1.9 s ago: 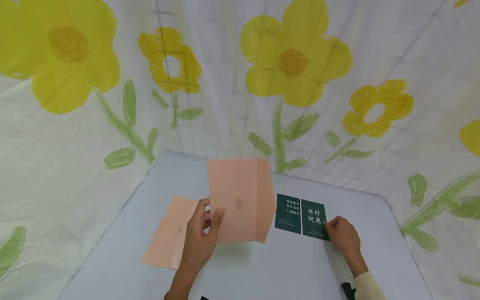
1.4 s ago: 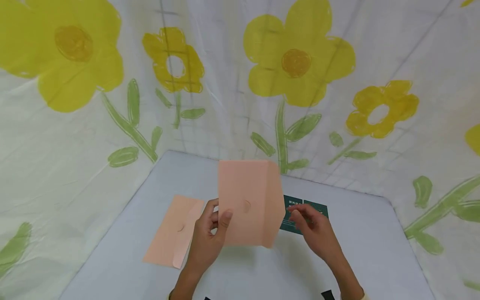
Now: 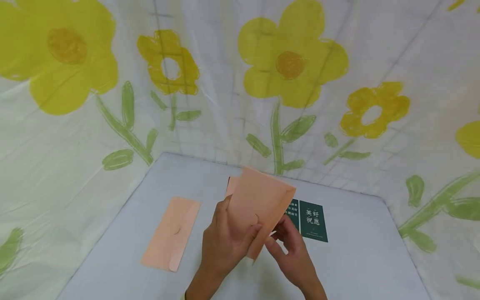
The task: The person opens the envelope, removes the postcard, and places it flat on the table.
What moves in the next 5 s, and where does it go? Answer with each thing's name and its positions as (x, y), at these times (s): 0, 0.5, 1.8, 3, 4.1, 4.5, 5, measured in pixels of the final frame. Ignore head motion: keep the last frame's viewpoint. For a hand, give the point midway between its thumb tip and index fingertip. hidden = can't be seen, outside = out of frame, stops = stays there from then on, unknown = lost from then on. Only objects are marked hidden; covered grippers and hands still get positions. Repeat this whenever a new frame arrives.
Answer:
pink envelope: (256, 210) (261, 215) (257, 219) (195, 220) (175, 231) stops
left hand: (243, 212) (247, 217) (246, 220) (187, 213) (165, 224) stops

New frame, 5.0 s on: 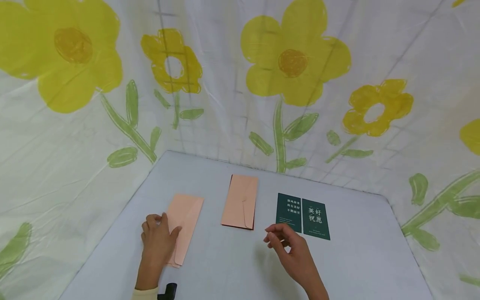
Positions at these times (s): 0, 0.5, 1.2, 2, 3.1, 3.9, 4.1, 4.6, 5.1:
pink envelope: (240, 201) (240, 201) (238, 202) (240, 202) (248, 208) (256, 220) (259, 223) (262, 222) (266, 226)
left hand: (168, 221) (170, 221) (209, 229) (217, 234) (224, 221) (233, 223) (236, 224) (238, 228) (244, 230)
right hand: (264, 232) (257, 218) (248, 211) (248, 208) (254, 214) (260, 230) (261, 231) (265, 224) (267, 222)

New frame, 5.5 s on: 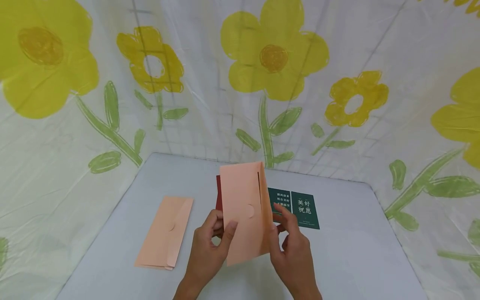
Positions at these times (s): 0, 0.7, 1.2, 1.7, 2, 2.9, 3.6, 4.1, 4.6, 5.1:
pink envelope: (245, 213) (249, 215) (253, 219) (254, 219) (248, 218) (226, 207) stops
green postcard with white text: hidden hidden hidden hidden hidden (284, 231) (281, 246) stops
left hand: (232, 223) (232, 227) (234, 231) (236, 232) (229, 227) (209, 217) stops
right hand: (269, 215) (275, 221) (266, 225) (266, 227) (275, 224) (297, 232) (291, 250) stops

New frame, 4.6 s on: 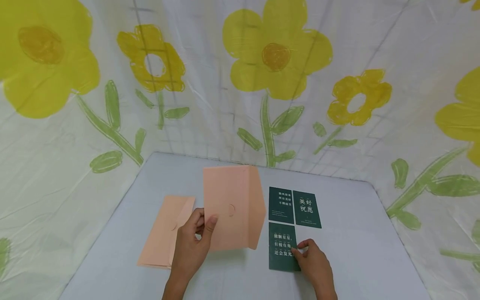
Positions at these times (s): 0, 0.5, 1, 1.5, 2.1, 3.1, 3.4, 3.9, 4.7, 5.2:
pink envelope: (229, 208) (230, 207) (238, 213) (248, 221) (254, 228) (262, 232) (262, 231) (252, 228) (183, 222) (179, 226)
left hand: (213, 217) (214, 218) (222, 222) (232, 225) (241, 226) (244, 226) (245, 227) (234, 224) (168, 220) (163, 226)
right hand: (293, 250) (293, 251) (281, 233) (269, 227) (261, 234) (264, 232) (263, 230) (254, 236) stops

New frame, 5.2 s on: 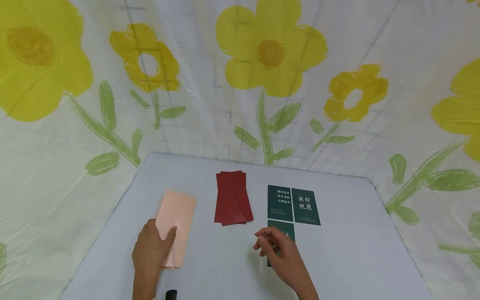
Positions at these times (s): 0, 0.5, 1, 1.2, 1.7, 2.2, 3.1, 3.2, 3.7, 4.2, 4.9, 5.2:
red envelope: (235, 197) (235, 197) (235, 197) (235, 197) (231, 199) (226, 199) (222, 195) (223, 195) (223, 203) (231, 205) (244, 213) (244, 214)
left hand: (162, 226) (162, 226) (159, 226) (158, 226) (155, 222) (164, 215) (193, 210) (199, 209) (211, 207) (221, 214) (230, 218) (229, 219)
right hand: (254, 237) (251, 240) (251, 228) (251, 212) (242, 209) (239, 212) (236, 211) (237, 214) (238, 227) (240, 228) (246, 218) (247, 220)

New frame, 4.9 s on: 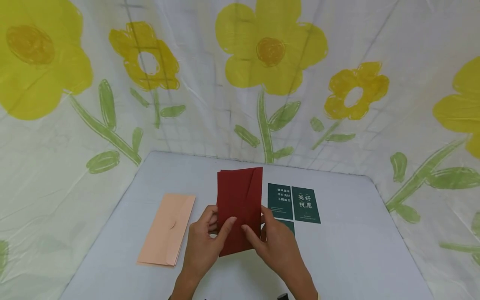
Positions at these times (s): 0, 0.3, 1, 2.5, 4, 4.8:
red envelope: (240, 211) (241, 211) (234, 209) (242, 215) (240, 216) (228, 212)
green postcard with white text: hidden hidden hidden (261, 209) (261, 218) (282, 221)
left hand: (229, 217) (229, 217) (222, 215) (228, 220) (225, 219) (214, 215)
right hand: (246, 216) (246, 218) (265, 213) (254, 225) (265, 224) (294, 228)

